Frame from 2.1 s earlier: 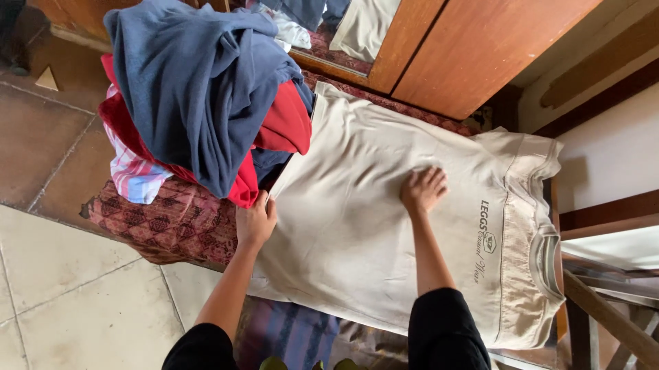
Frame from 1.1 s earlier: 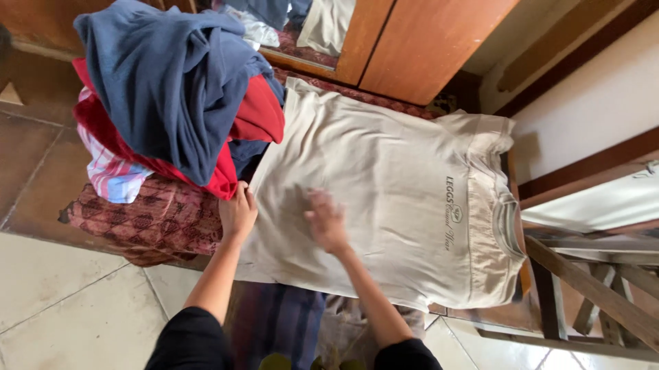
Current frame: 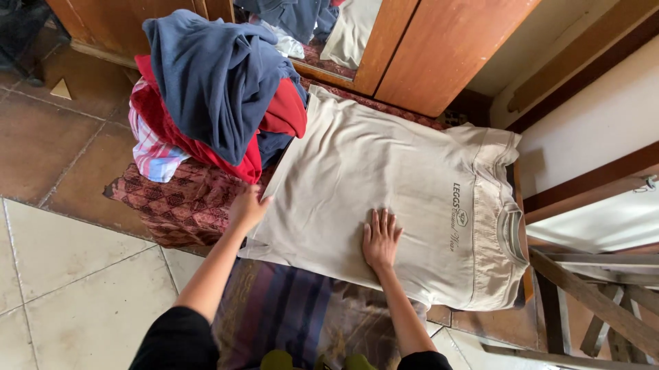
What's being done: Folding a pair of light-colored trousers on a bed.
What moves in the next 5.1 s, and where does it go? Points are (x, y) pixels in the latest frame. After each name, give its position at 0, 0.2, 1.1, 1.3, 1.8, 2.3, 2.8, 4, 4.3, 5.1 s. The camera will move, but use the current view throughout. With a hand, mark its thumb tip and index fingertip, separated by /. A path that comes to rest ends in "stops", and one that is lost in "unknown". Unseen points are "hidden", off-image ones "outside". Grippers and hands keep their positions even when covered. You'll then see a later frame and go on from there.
left hand: (272, 196)/(257, 189) (295, 184)/(273, 174) (269, 212)/(255, 215) (258, 231)/(243, 232) (248, 230)/(240, 238) (257, 223)/(239, 211) (327, 221)/(319, 197) (353, 163)/(350, 143) (344, 156)/(341, 136) (343, 136)/(340, 117)
right hand: (363, 223)/(373, 207) (366, 223)/(375, 207) (366, 224)/(375, 208) (367, 224)/(376, 208) (281, 259)/(283, 240) (385, 271)/(381, 259) (421, 253)/(428, 236) (406, 226)/(416, 211) (407, 227)/(417, 212) (404, 216)/(414, 203)

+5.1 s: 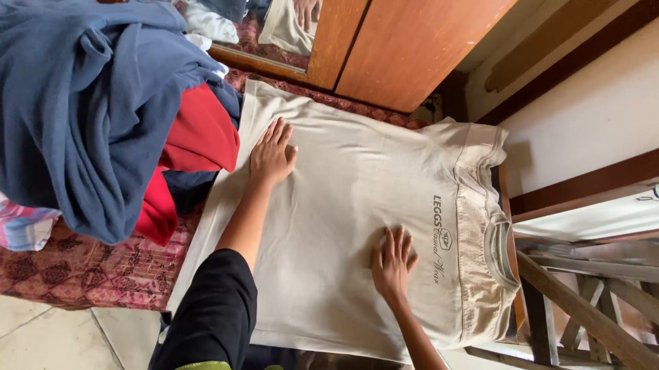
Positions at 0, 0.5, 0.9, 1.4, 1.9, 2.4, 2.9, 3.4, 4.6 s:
right hand: (377, 244)/(388, 224) (324, 132)/(328, 115) (299, 158)/(299, 137) (298, 140)/(299, 121) (353, 124)/(367, 111) (392, 154)/(398, 136) (409, 207)/(415, 187) (438, 183)/(441, 170) (472, 210)/(481, 198)

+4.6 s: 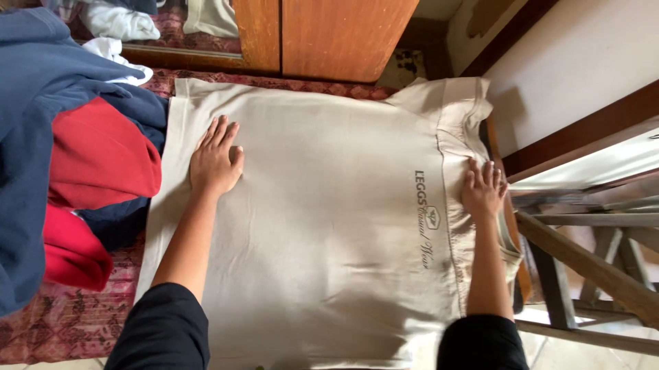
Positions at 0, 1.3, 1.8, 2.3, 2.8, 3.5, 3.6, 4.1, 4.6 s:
beige printed T-shirt: (319, 206) (331, 218) (325, 225) (331, 223) (327, 227) (317, 228) (318, 225) (327, 220) (336, 214)
left hand: (239, 146)/(234, 120) (252, 275)/(240, 247) (239, 276)/(219, 249) (228, 218)/(222, 192) (151, 296)/(141, 272) (143, 293)/(135, 272) (142, 295)/(132, 274) (240, 282)/(229, 255) (248, 283)/(240, 256)
right hand: (467, 171)/(477, 155) (422, 280)/(435, 258) (375, 252)/(391, 229) (327, 264)/(340, 238) (322, 240)/(338, 215) (250, 267)/(251, 236) (331, 263)/(334, 236) (304, 269)/(305, 241) (466, 268)/(485, 255)

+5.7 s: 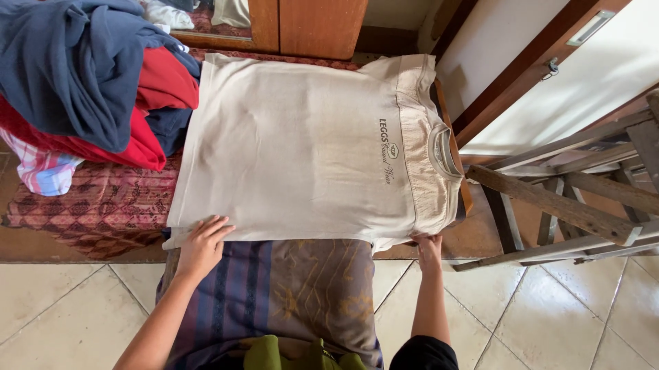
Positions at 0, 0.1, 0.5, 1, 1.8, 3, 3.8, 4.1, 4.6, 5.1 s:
beige printed T-shirt: (314, 151) (313, 152) (315, 150) (311, 147) (319, 123) (318, 124) (327, 153) (329, 166) (324, 166) (328, 171)
left hand: (221, 240)/(232, 225) (213, 237)/(225, 223) (185, 233)/(198, 218) (171, 201)/(184, 190) (201, 103)/(188, 109) (198, 151)/(186, 162) (200, 215)/(191, 214) (202, 222)/(191, 227) (184, 214)/(181, 216) (216, 179)/(216, 166)
right hand: (412, 236)/(429, 225) (407, 243)/(421, 232) (394, 281)/(396, 280) (492, 248)/(486, 243) (470, 82)/(470, 89) (448, 170)/(453, 177) (488, 200)/(493, 205) (493, 208)/(499, 211) (481, 207)/(482, 211) (432, 192)/(443, 183)

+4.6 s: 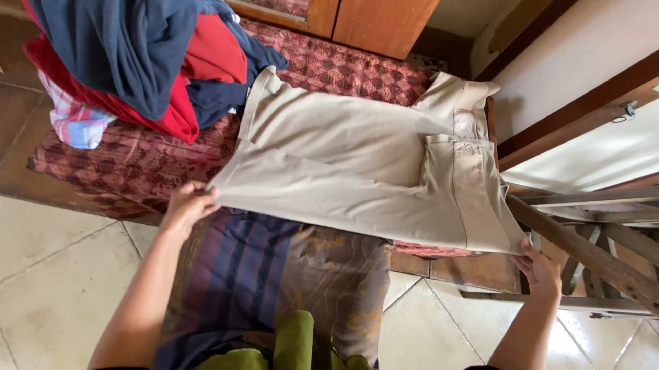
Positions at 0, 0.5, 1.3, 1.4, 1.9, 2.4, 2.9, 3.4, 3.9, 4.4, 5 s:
beige printed T-shirt: (366, 170) (367, 175) (361, 169) (359, 171) (360, 172) (360, 173) (364, 175) (365, 183) (363, 177) stops
left hand: (217, 193)/(214, 194) (254, 163)/(256, 149) (295, 197)/(292, 175) (278, 188)/(273, 166) (282, 185)/(277, 162) (274, 181)/(272, 160) (261, 175)/(264, 158) (263, 181)/(261, 162) (299, 191)/(297, 169) stops
right hand: (522, 241)/(520, 245) (469, 215)/(484, 208) (393, 197)/(397, 178) (401, 193)/(404, 177) (311, 193)/(320, 173) (412, 201)/(420, 187) (263, 201)/(269, 177) (315, 196)/(329, 178) (414, 225)/(418, 206) (471, 241)/(486, 229) (506, 252)/(505, 255)

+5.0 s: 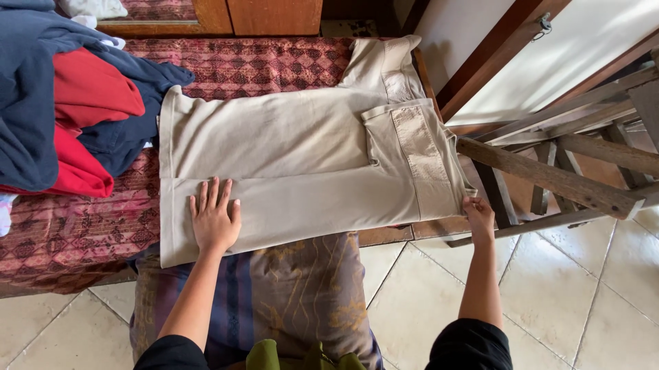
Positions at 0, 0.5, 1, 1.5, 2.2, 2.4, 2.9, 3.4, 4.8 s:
left hand: (236, 202)/(228, 180) (236, 203)/(228, 181) (235, 204)/(228, 182) (236, 205)/(228, 183) (191, 145)/(171, 143) (189, 112)/(166, 113) (216, 111)/(190, 105) (174, 94)/(164, 78) (243, 149)/(234, 126)
right hand: (466, 197)/(466, 199) (411, 186)/(415, 171) (375, 163)/(374, 145) (362, 138)/(372, 125) (322, 154)/(321, 138) (322, 153)/(322, 137) (325, 153)/(326, 139) (325, 152)/(327, 139) (311, 134)/(339, 123)

